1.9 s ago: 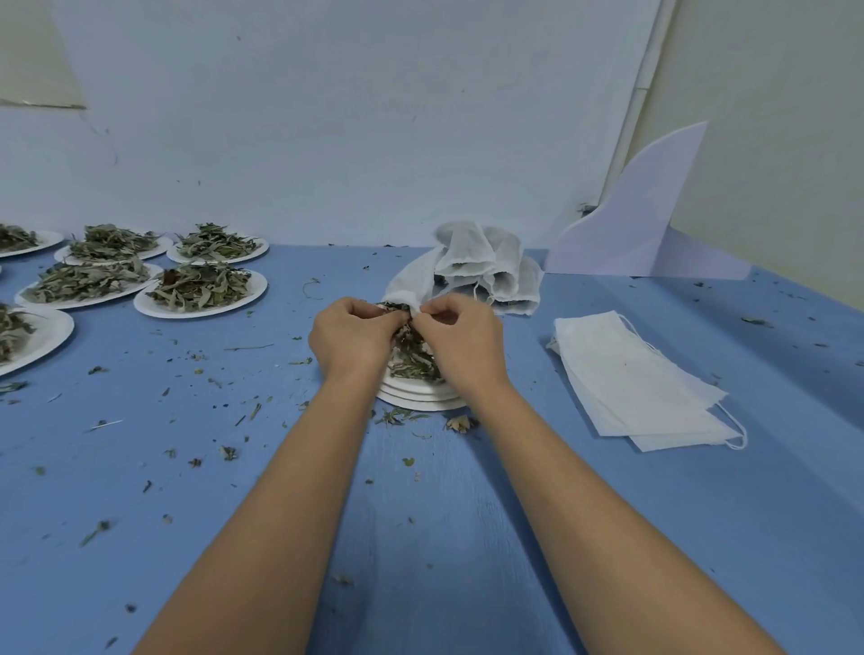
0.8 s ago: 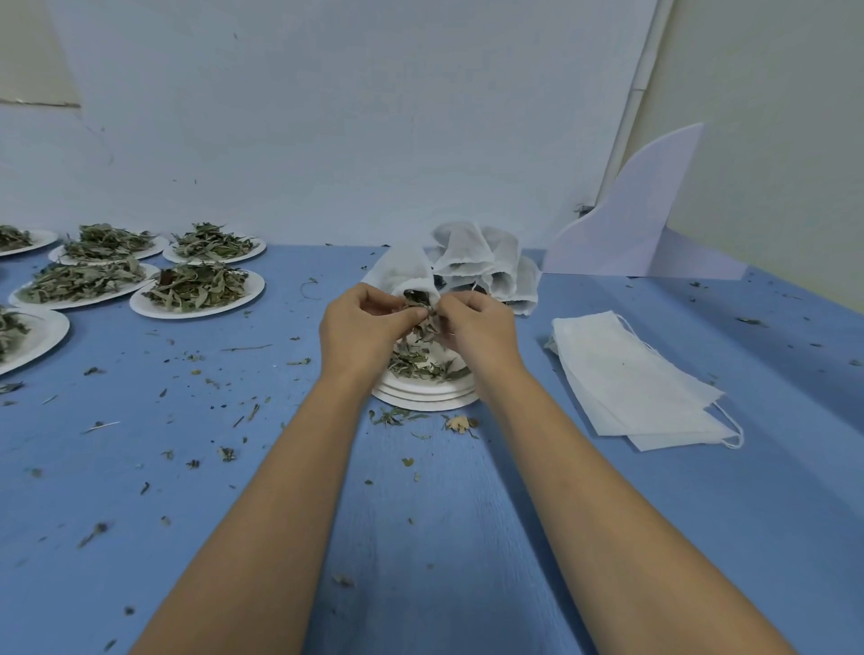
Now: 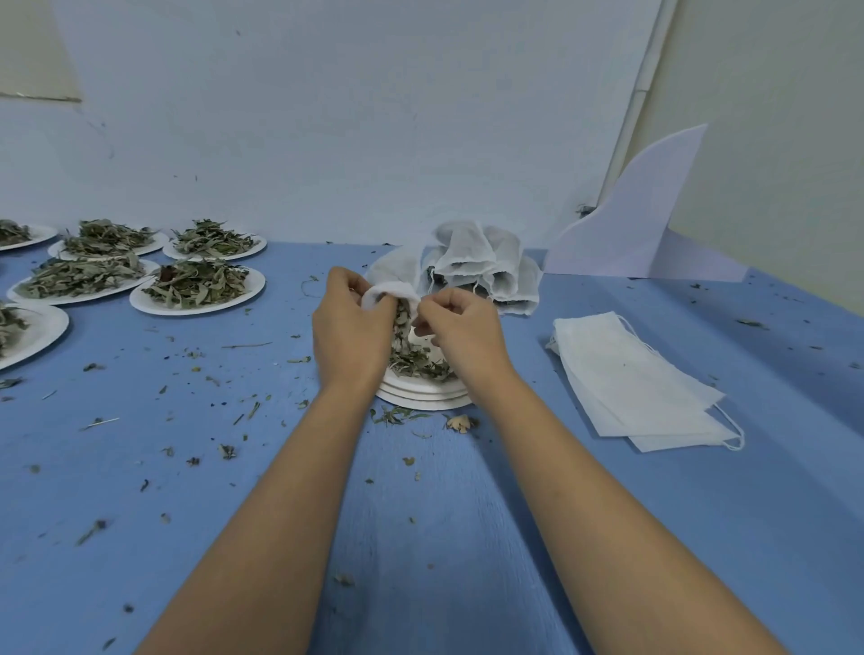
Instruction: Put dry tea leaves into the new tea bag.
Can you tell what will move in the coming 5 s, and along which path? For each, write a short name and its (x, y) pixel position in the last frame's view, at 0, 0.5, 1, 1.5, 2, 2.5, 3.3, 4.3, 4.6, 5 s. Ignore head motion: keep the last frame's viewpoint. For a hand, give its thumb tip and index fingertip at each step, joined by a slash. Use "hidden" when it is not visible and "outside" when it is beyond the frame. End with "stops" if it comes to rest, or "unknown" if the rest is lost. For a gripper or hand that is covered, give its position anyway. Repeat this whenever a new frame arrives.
white fabric tea bag: (396, 275) (423, 290) (412, 283) (388, 284) (411, 289) (382, 285) (359, 287) (351, 290) stops
small bunch of dry tea leaves: (419, 361) (419, 361) (419, 361) (419, 361) (419, 361) (419, 361) (419, 342) (444, 362) (438, 361) (419, 355)
left hand: (384, 288)/(369, 286) (436, 328)/(411, 278) (406, 305)/(384, 295) (371, 301)/(368, 291) (410, 291)/(396, 285) (373, 293)/(361, 301) (354, 280)/(341, 288) (353, 295)/(353, 304) (358, 299)/(358, 305) (356, 302)/(356, 308)
right hand: (416, 305)/(413, 310) (447, 296)/(439, 298) (419, 307)/(413, 314) (394, 318)/(401, 320) (415, 300)/(428, 306) (396, 303)/(406, 304) (408, 326)/(406, 303) (467, 330)/(453, 289) (466, 377)/(413, 327) (423, 367)/(400, 330)

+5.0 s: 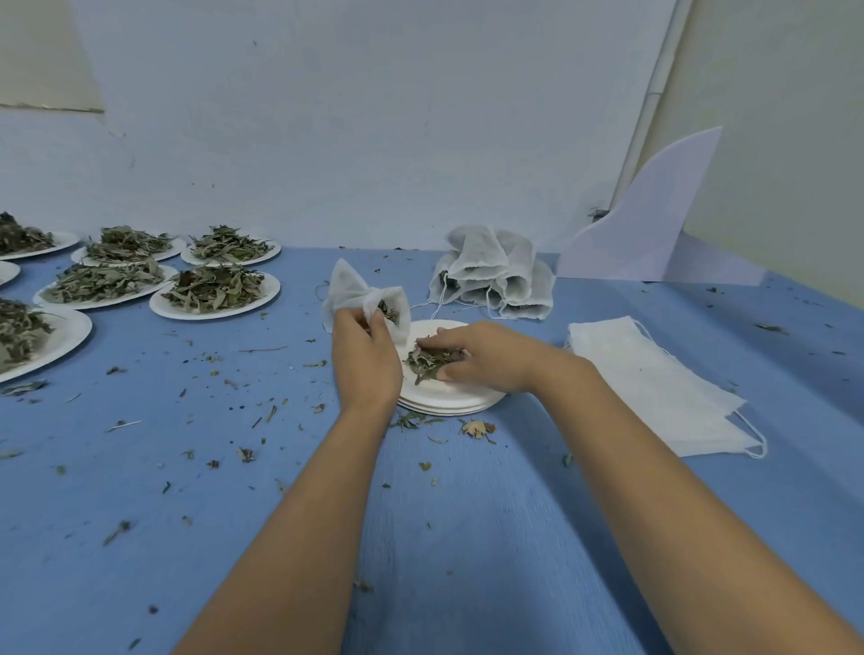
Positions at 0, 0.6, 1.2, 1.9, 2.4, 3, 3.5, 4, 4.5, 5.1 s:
white fabric tea bag: (365, 298) (363, 300) (364, 291) (421, 295) (406, 302) (405, 295) (429, 296) (411, 311) (416, 297) (410, 297)
small bunch of dry tea leaves: (433, 359) (426, 366) (437, 334) (479, 335) hidden hidden (441, 308) (411, 316) (415, 301) (411, 301)
left hand: (371, 306)/(371, 313) (369, 308)/(370, 316) (377, 299)/(379, 307) (484, 348)/(481, 332) (462, 331)/(445, 324) (461, 327)/(445, 326) (449, 316)/(431, 316) (390, 314)/(383, 318) (403, 302)/(400, 301) (398, 303)/(395, 304)
right hand: (437, 372)/(414, 334) (431, 358)/(413, 347) (447, 335)/(436, 324) (459, 320)/(458, 305) (447, 311)/(431, 313) (456, 311)/(459, 332) (455, 292)/(453, 293) (440, 306)/(436, 311) (477, 374)/(471, 378) (457, 348)/(443, 348)

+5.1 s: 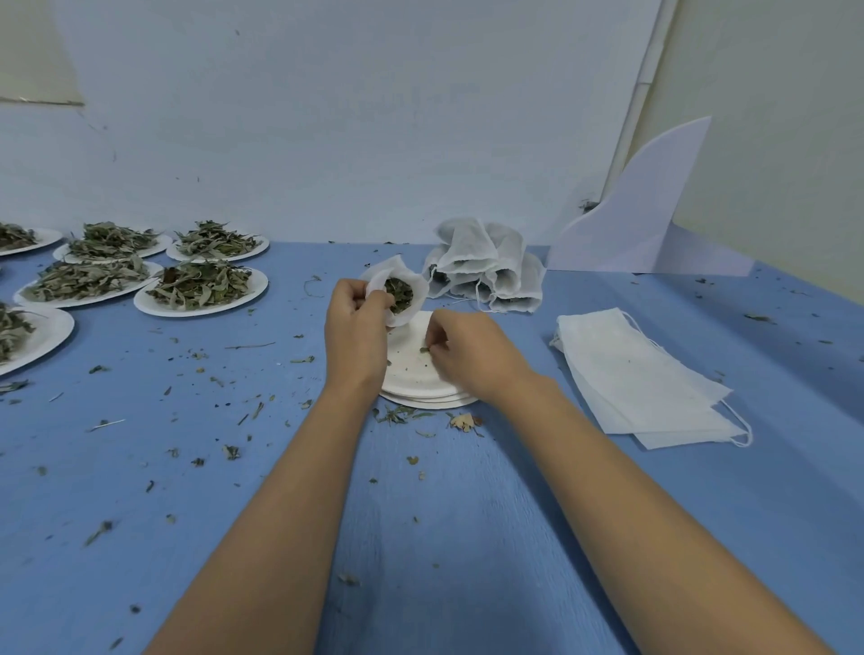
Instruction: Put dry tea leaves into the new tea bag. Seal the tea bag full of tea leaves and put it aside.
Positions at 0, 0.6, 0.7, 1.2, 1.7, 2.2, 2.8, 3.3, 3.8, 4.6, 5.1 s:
white fabric tea bag: (397, 290) (381, 291) (380, 291) (424, 280) (417, 306) (418, 298) (435, 260) (494, 182) (482, 224) stops
white fabric tea bag: (636, 371) (636, 371) (636, 371) (636, 371) (636, 371) (636, 371) (636, 371) (636, 371) (636, 371) (641, 380) (560, 265)
small bunch of dry tea leaves: (398, 294) (381, 293) (381, 292) hidden hidden hidden hidden hidden hidden hidden hidden
left hand: (385, 297)/(381, 298) (368, 298)/(364, 298) (367, 298)/(366, 298) (423, 311)/(425, 305) (410, 312)/(410, 299) (382, 302)/(392, 288) (404, 294)/(417, 247) (456, 194)/(462, 177) (440, 236)/(446, 212) (563, 318)/(551, 316) (519, 247)/(512, 243)
right hand: (445, 342)/(432, 342) (397, 358)/(383, 362) (401, 355)/(387, 357) (434, 304)/(452, 287) (437, 305)/(419, 294) (449, 300)/(458, 294) (475, 287)/(453, 248) (517, 214)/(520, 171) (515, 232)/(525, 208) (613, 322)/(585, 324) (621, 251)/(596, 243)

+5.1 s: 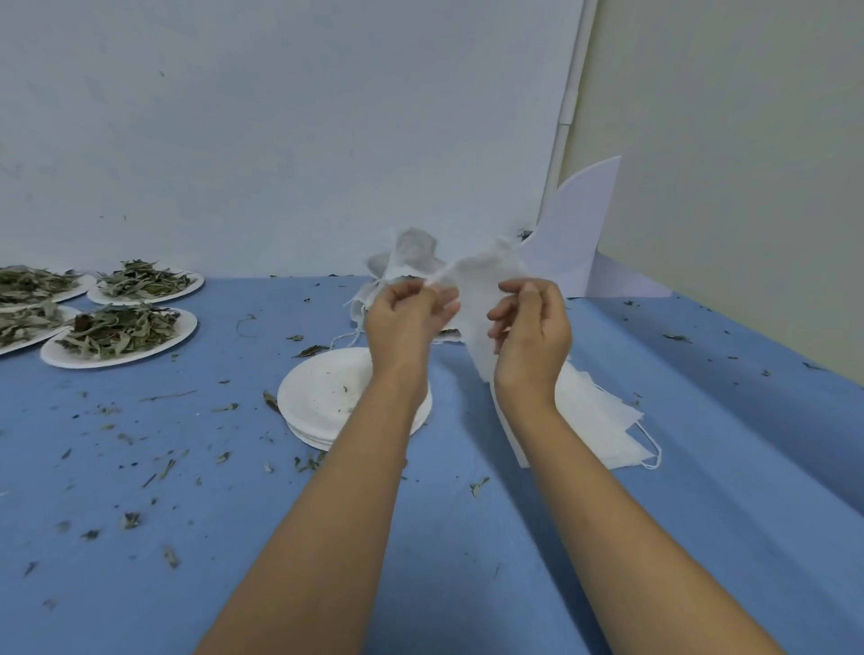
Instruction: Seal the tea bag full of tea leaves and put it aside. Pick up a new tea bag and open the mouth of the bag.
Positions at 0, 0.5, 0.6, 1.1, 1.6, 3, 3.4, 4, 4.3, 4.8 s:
white fabric tea bag: (483, 300) (351, 330) (355, 335) (354, 345) (372, 338) (345, 344) (350, 324) (347, 326) (350, 326) (343, 338)
left hand: (436, 287)/(428, 284) (315, 338)/(315, 337) (327, 341)/(327, 343) (310, 356)/(307, 340) (326, 346)/(330, 339) (339, 328)/(324, 351) (331, 342)/(315, 329) (305, 360)/(303, 323) (317, 341)/(316, 327) (284, 365)/(293, 330)
right hand: (526, 290)/(503, 284) (349, 339)/(367, 305) (344, 346)/(354, 318) (377, 358)/(374, 335) (388, 346)/(389, 329) (345, 346)/(342, 351) (350, 333)/(354, 341) (385, 345)/(379, 358) (374, 332)/(357, 358) (371, 354)/(370, 325)

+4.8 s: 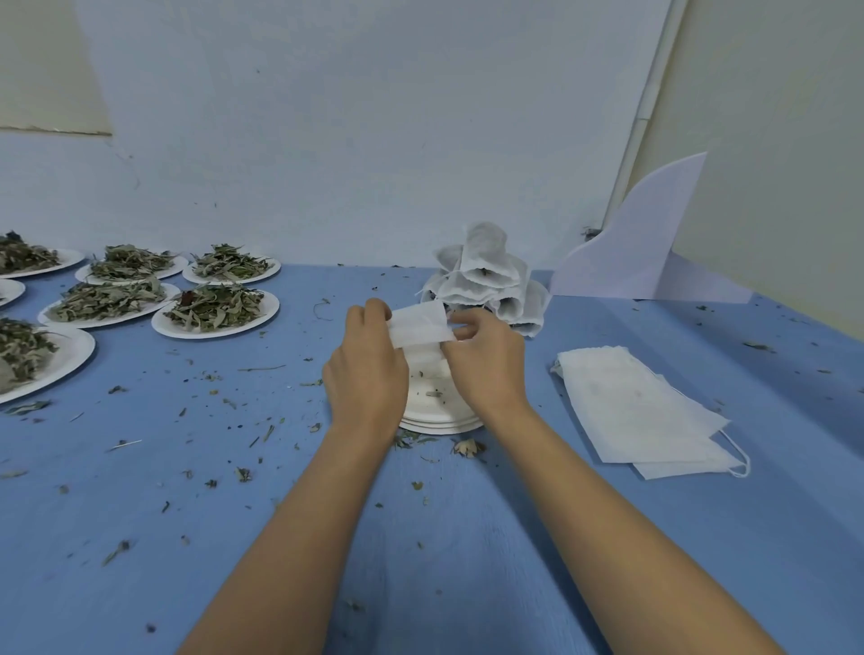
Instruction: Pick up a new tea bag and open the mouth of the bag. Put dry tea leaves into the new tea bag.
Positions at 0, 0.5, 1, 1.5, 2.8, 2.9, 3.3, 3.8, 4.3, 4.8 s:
white fabric tea bag: (419, 325) (434, 309) (410, 337) (396, 323) (164, 252) (163, 256) (165, 261) (314, 282) (368, 314) (357, 304)
white paper plate: (216, 315) (216, 315) (216, 315) (216, 315) (220, 313) (221, 313) (251, 307) (395, 331) (434, 378) (429, 377)
heap of dry tea leaves: (216, 305) (216, 305) (216, 305) (216, 305) (220, 305) (221, 304) (251, 300) (395, 322) (432, 365) (431, 365)
left hand: (373, 345)/(381, 314) (438, 324)/(410, 290) (373, 327)/(377, 314) (385, 316)/(384, 307) (140, 288)/(167, 303) (139, 293)/(168, 306) (146, 293)/(171, 304) (290, 322)/(312, 337) (335, 352)/(344, 375) (329, 345)/(353, 352)
right hand: (452, 341)/(449, 313) (460, 331)/(442, 312) (426, 337)/(429, 287) (406, 324)/(402, 321) (278, 311)/(279, 309) (276, 310)/(277, 310) (306, 311)/(289, 311) (451, 332)/(443, 326) (501, 352)/(505, 360) (475, 328)/(491, 318)

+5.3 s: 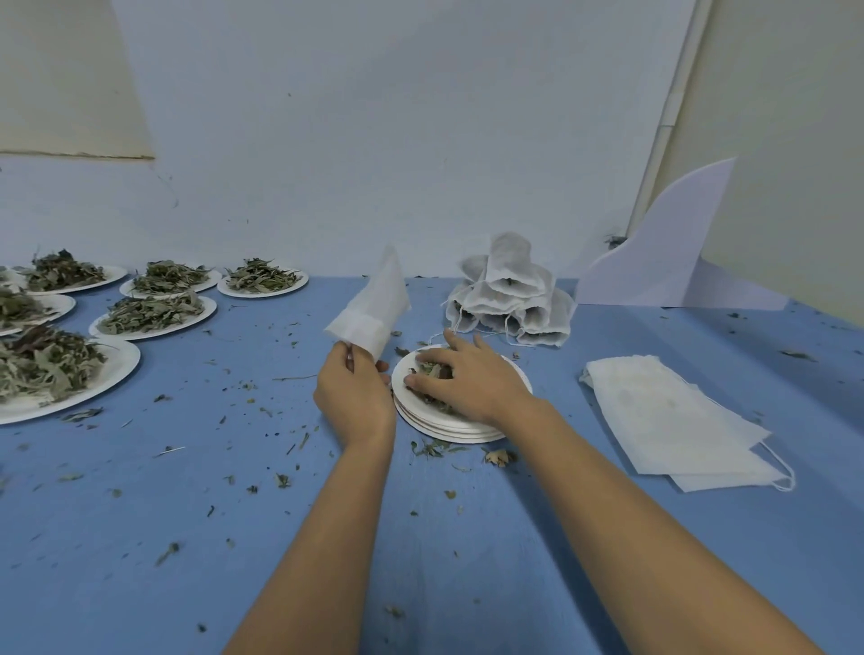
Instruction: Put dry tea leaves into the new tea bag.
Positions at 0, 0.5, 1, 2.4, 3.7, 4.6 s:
white fabric tea bag: (374, 308) (378, 306) (384, 313) (380, 319) (403, 328) (409, 331)
heap of dry tea leaves: (439, 380) (442, 374) (442, 374) (442, 383) (456, 367) (462, 379)
left hand: (346, 343)/(371, 354) (351, 344)/(378, 355) (358, 350)/(383, 364) (358, 345)/(376, 358) (400, 338)/(416, 363) (441, 342)/(445, 321)
right hand: (406, 375)/(415, 350) (441, 372)/(433, 370) (454, 379)/(441, 369) (467, 380)/(446, 376) (449, 349)/(441, 327) (470, 349)/(443, 341)

